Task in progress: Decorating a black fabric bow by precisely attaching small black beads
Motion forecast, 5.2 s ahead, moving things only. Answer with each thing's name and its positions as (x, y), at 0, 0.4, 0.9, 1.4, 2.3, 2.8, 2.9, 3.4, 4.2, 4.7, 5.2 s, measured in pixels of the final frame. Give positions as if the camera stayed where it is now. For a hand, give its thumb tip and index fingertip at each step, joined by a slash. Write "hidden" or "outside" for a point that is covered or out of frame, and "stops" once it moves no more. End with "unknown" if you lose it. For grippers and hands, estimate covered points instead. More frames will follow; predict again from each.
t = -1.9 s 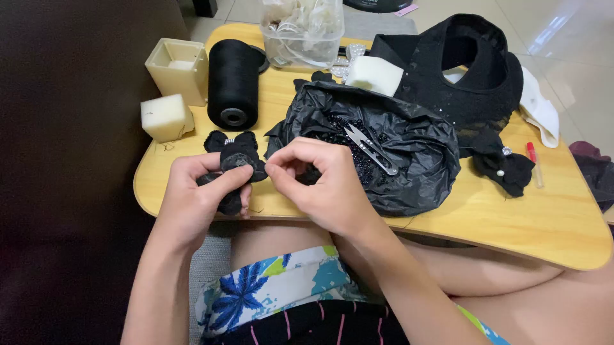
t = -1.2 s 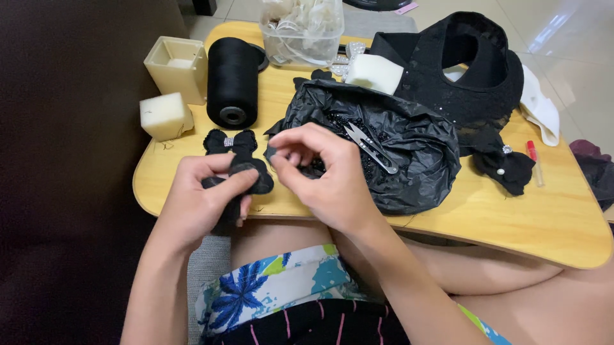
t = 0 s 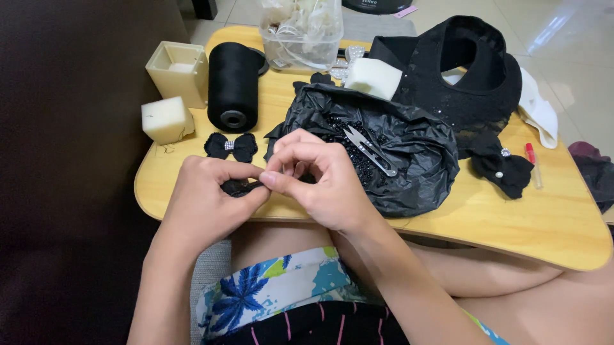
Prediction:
black fabric bow with round rhinestone center: (240, 187) (240, 171) (249, 157) (246, 170) (241, 170) (244, 170) (244, 169) (237, 169) (245, 170) (245, 174) (234, 173)
left hand: (261, 187)/(267, 184) (260, 167)/(264, 157) (238, 166)/(255, 145) (261, 155)/(261, 155) (255, 156)/(254, 157) (258, 156)/(260, 155) (258, 155)/(258, 155) (256, 155)/(254, 160) (259, 158)/(258, 164) (265, 165)/(261, 176) (253, 166)/(249, 175)
right hand: (265, 179)/(266, 179) (269, 153)/(271, 179) (279, 157)/(276, 168) (284, 152)/(280, 170) (273, 179)/(267, 173) (280, 168)/(275, 163) (281, 165)/(275, 162) (264, 167)/(262, 162) (295, 144)/(289, 156) (275, 163)/(277, 173) (273, 168)/(283, 183)

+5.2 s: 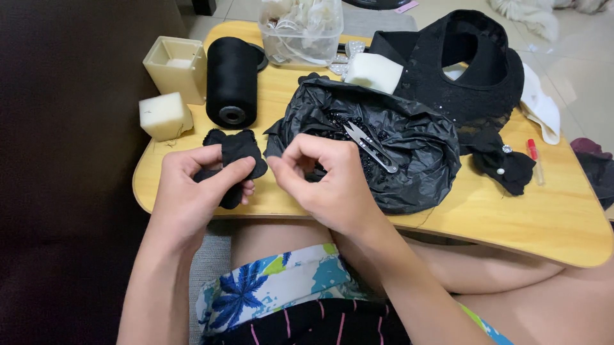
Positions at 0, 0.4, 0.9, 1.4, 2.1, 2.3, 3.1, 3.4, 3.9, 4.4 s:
black fabric bow with round rhinestone center: (233, 170) (249, 195) (251, 187) (241, 182) (244, 186) (244, 187) (247, 190) (240, 168) (241, 170) (219, 161)
left hand: (253, 163)/(248, 172) (272, 199)/(260, 213) (262, 175)/(273, 191) (246, 170)/(260, 175) (248, 174)/(262, 180) (249, 174)/(262, 179) (259, 181)/(269, 188) (264, 166)/(260, 156) (263, 168)/(262, 155) (232, 149)/(230, 150)
right hand: (272, 164)/(282, 180) (265, 169)/(261, 174) (273, 156)/(263, 168) (277, 162)/(278, 158) (283, 150)/(275, 160) (279, 154)/(277, 156) (267, 163)/(267, 169) (280, 145)/(279, 158) (285, 155)/(286, 158) (269, 171)/(263, 157)

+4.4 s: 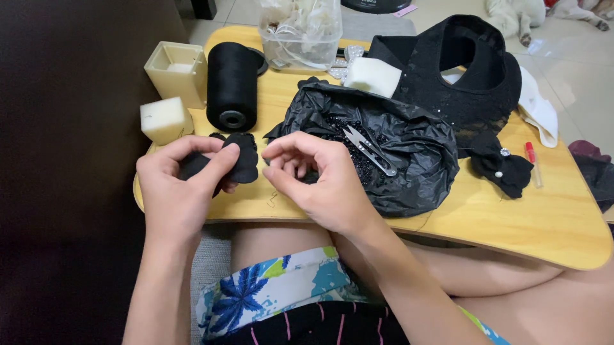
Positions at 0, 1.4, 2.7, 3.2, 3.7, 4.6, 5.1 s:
black fabric bow with round rhinestone center: (219, 165) (239, 176) (228, 179) (234, 181) (229, 179) stops
left hand: (232, 153)/(229, 154) (245, 162)/(254, 166) (240, 165)/(245, 168) (246, 169)/(256, 167) (235, 161)/(245, 169) (230, 159)/(239, 170) (236, 162)/(243, 163)
right hand: (269, 175)/(262, 161) (262, 174)/(266, 184) (264, 174)/(265, 194) (263, 177)/(263, 185) (277, 173)/(269, 185) (282, 166)/(277, 168) (278, 161)/(275, 164)

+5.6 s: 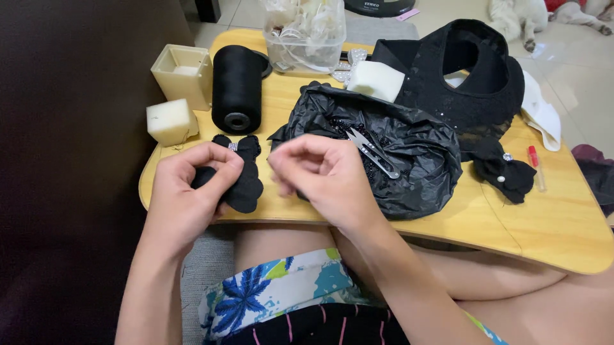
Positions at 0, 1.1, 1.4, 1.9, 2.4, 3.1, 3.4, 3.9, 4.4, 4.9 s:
black fabric bow with round rhinestone center: (228, 184) (255, 152) (268, 166) (283, 159) (283, 161) (284, 161) (281, 164) (281, 171) (282, 162) (279, 164)
left hand: (234, 162)/(239, 167) (219, 146)/(231, 150) (236, 144)/(243, 163) (252, 152)/(235, 137) (229, 147)/(238, 154) (231, 145)/(239, 148) (261, 164)/(245, 143) (252, 161)/(251, 160) (206, 158)/(212, 164) (251, 155)/(253, 150)
right hand: (275, 165)/(269, 162) (284, 140)/(279, 148) (268, 151)/(270, 163) (281, 143)/(280, 158) (283, 143)/(282, 156) (281, 145)/(283, 158) (285, 152)/(281, 164) (281, 158)/(281, 171) (280, 144)/(277, 161) (280, 148)/(279, 163)

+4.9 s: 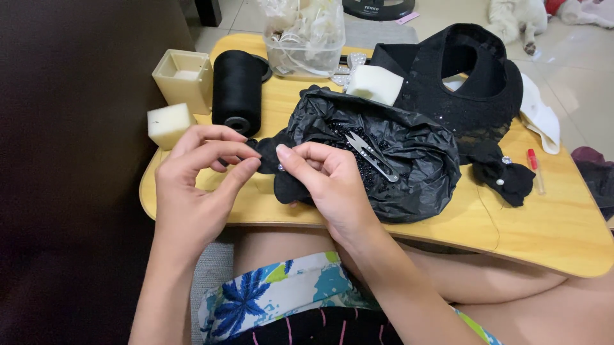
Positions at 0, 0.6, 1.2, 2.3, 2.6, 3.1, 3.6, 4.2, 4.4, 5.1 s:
black fabric bow with round rhinestone center: (282, 167) (285, 163) (280, 166) (283, 170) (288, 165) (289, 168) (293, 175) (286, 166) (287, 166) (271, 161)
left hand: (255, 158)/(257, 153) (242, 179)/(241, 171) (229, 147)/(256, 157) (257, 150)/(273, 153) (260, 153)/(263, 145) (271, 152)/(269, 160) (267, 167)/(263, 172) (259, 173)/(255, 141) (267, 176)/(273, 149) (242, 144)/(256, 176)
right hand: (283, 151)/(282, 166) (287, 147)/(281, 163) (284, 151)/(281, 165) (285, 146)/(274, 169) (291, 147)/(279, 158) (288, 150)/(280, 159) (277, 157)/(271, 170) (289, 146)/(276, 160) (297, 149)/(280, 167) (316, 129)/(289, 156)

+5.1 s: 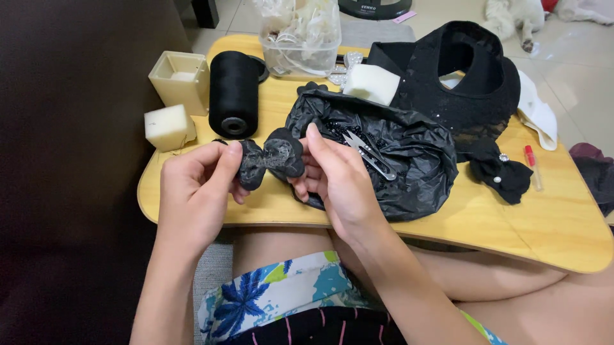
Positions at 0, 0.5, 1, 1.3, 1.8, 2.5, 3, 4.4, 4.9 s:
black fabric bow with round rhinestone center: (267, 160) (265, 160) (275, 160) (276, 157) (279, 161) (290, 164) (286, 174) (292, 160) (293, 155)
left hand: (237, 143)/(252, 175) (236, 142)/(250, 173) (225, 140)/(243, 169) (233, 150)/(242, 165) (247, 132)/(265, 159) (253, 134)/(268, 147) (270, 137)/(284, 157) (272, 144)/(271, 139) (267, 144)/(266, 141)
right hand: (311, 127)/(285, 155) (316, 125)/(287, 154) (290, 145)/(289, 160) (292, 143)/(290, 158) (292, 144)/(288, 165) (313, 139)/(304, 190) (294, 140)/(306, 202) (300, 145)/(296, 190) (305, 145)/(294, 176)

